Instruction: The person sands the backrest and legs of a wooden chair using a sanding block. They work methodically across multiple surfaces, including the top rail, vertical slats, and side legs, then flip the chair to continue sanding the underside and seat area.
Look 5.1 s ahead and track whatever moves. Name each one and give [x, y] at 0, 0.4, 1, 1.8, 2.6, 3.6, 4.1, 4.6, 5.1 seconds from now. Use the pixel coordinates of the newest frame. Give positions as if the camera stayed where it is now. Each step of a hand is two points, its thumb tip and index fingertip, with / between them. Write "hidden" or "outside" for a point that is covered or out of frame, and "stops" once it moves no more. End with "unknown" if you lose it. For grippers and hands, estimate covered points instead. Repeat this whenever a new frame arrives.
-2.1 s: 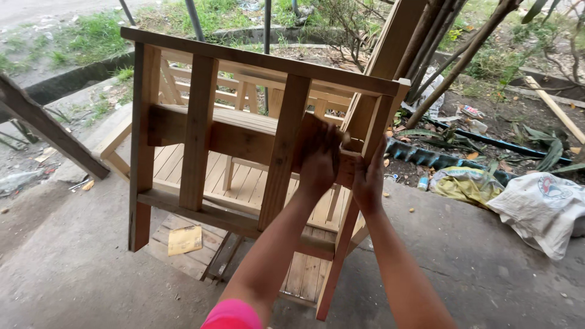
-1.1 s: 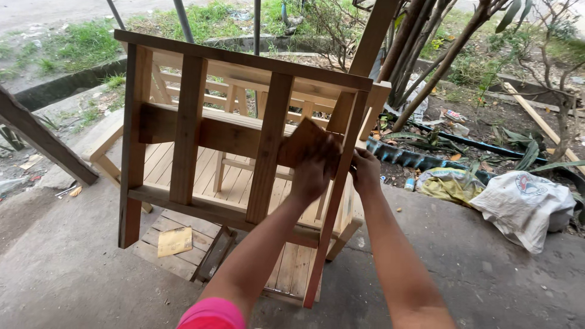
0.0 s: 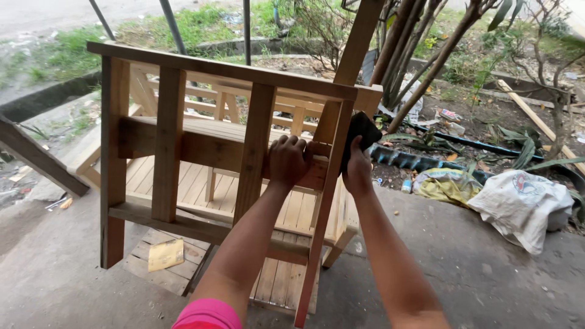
wooden armchair: [238, 163] [236, 162] [233, 161] [232, 159] [234, 158] [232, 158] [226, 161] [235, 165] [235, 181]
black and tan sandpaper: [362, 135] [361, 148] [352, 172] [363, 120] [363, 108] [355, 148] [351, 230] [361, 241] [394, 206]
left hand: [313, 142]/[305, 151] [311, 142]/[303, 152] [307, 144]/[300, 153] [307, 144]/[300, 153] [307, 143]/[300, 152] [306, 142]/[300, 151] [312, 149]/[303, 152] [343, 165]/[325, 133] [349, 187]/[325, 155]
right hand: [356, 143]/[343, 140] [355, 154]/[342, 151] [352, 168]/[337, 164] [362, 126]/[345, 124] [351, 115]/[341, 117] [346, 158]/[336, 156] [358, 229]/[349, 223] [369, 237]/[363, 230] [417, 208]/[401, 194]

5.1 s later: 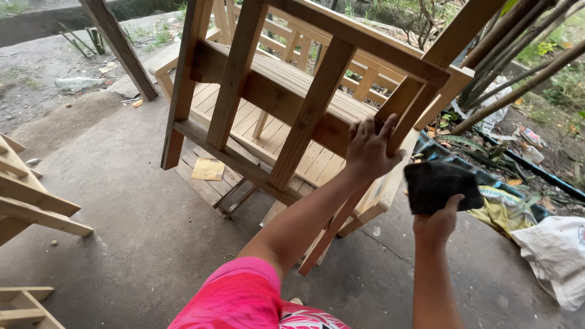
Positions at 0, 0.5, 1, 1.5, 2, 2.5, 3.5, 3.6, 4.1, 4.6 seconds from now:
wooden armchair: [297, 110] [309, 134] [321, 136] [325, 140] [326, 145] [328, 139] [313, 134] [313, 128] [271, 112] [262, 111]
black and tan sandpaper: [441, 187] [479, 101] [506, 71] [490, 79] [479, 113] [470, 122] [439, 139] [428, 130] [336, 124] [259, 128]
left hand: [403, 150]/[392, 110] [360, 91]/[307, 95] [352, 135]/[291, 136] [350, 143]/[292, 143] [354, 140]/[292, 137] [346, 145]/[285, 134] [299, 143]/[253, 122] [289, 136]/[245, 116] [212, 110]/[184, 88] [160, 108]/[159, 83]
right hand: [465, 195]/[452, 179] [514, 99]/[492, 78] [533, 72]/[524, 39] [508, 69]/[497, 50] [467, 70]/[444, 64] [460, 84]/[443, 81] [423, 104]/[410, 96] [411, 97]/[398, 89] [319, 89]/[308, 80] [234, 92]/[223, 89]

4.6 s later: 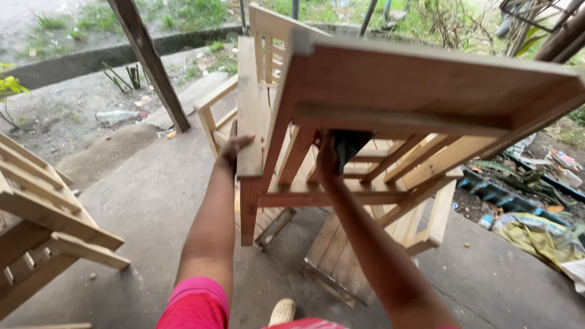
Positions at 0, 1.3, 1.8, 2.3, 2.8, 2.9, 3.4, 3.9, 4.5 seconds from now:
wooden armchair: [352, 133] [331, 135] [347, 128] [350, 135] [348, 148] [342, 147] [349, 141] [346, 145] [351, 151]
black and tan sandpaper: [349, 148] [368, 163] [441, 156] [434, 151] [434, 185] [429, 191] [425, 197] [449, 275] [463, 265]
left hand: [257, 132]/[251, 110] [243, 126]/[257, 133] [253, 127]/[262, 125] [255, 123]/[264, 124] [256, 115]/[271, 122] [255, 107]/[273, 116] [268, 90]/[286, 104] [264, 114]/[247, 102] [255, 110]/[266, 126]
right hand: [329, 115]/[314, 113] [351, 147]/[334, 147] [429, 144]/[412, 127] [419, 121]/[407, 117] [429, 152]/[424, 141] [428, 155]/[424, 144] [412, 180]/[418, 166] [447, 256]/[436, 239] [452, 239]/[458, 249]

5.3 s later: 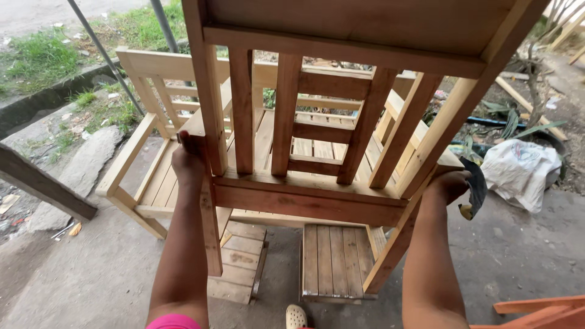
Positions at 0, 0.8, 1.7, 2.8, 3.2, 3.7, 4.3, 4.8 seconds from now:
wooden armchair: [320, 133] [314, 127] [325, 133] [338, 117] [334, 124] [341, 113] [341, 113] [340, 83]
black and tan sandpaper: [473, 187] [357, 84] [460, 212] [449, 141] [347, 108] [340, 116] outside outside
left hand: [179, 122]/[204, 144] [183, 118]/[206, 138] [184, 120]/[204, 141] [199, 64]/[204, 102] [203, 68]/[189, 84] [337, 108]/[331, 89] outside outside
right hand: [474, 167]/[462, 169] [325, 72]/[356, 55] [443, 186]/[442, 196] [424, 124]/[426, 117] [323, 109]/[330, 98] [318, 129]/[325, 110] [330, 89]/[351, 65] [352, 37]/outside

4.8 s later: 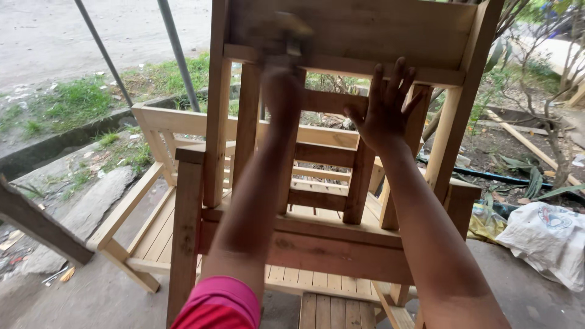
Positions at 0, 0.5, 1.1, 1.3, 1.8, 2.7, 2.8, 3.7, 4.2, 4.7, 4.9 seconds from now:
black and tan sandpaper: [285, 38] [280, 41] [298, 41] [271, 40] [312, 48] [261, 41] [261, 42] [427, 61] [425, 66] [405, 71] [367, 62]
left hand: [301, 49]/[303, 35] [295, 61]/[292, 49] [313, 66]/[324, 49] [300, 61]/[295, 39] [314, 60]/[318, 64] [268, 59]/[271, 45] [282, 60]/[287, 43] [437, 86]/[451, 68] [428, 90]/[445, 69] [404, 100]/[431, 81] [372, 94]/[402, 80]
right hand: [345, 111]/[378, 68] [341, 110]/[381, 70] [340, 109]/[381, 70] [340, 106]/[381, 69] [343, 107]/[381, 66] [363, 116]/[407, 81] [375, 122]/[417, 92] [380, 122]/[401, 93] [390, 118]/[411, 94] [394, 124]/[403, 103] [423, 127]/[426, 106]

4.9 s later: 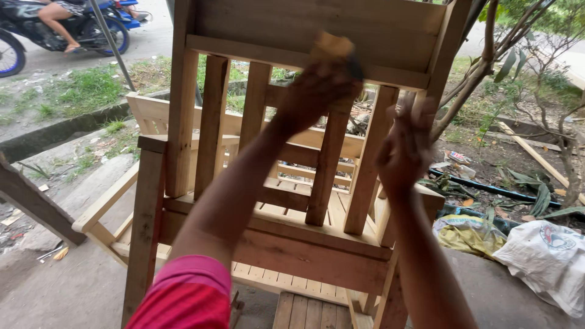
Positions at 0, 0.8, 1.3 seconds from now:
black and tan sandpaper: [336, 57] [406, 58] [402, 63]
left hand: [343, 91]/[371, 77] [407, 95]/[441, 81] [406, 97]/[443, 85]
right hand: [396, 129]/[399, 107] [419, 113]/[447, 86] [419, 113]/[447, 88]

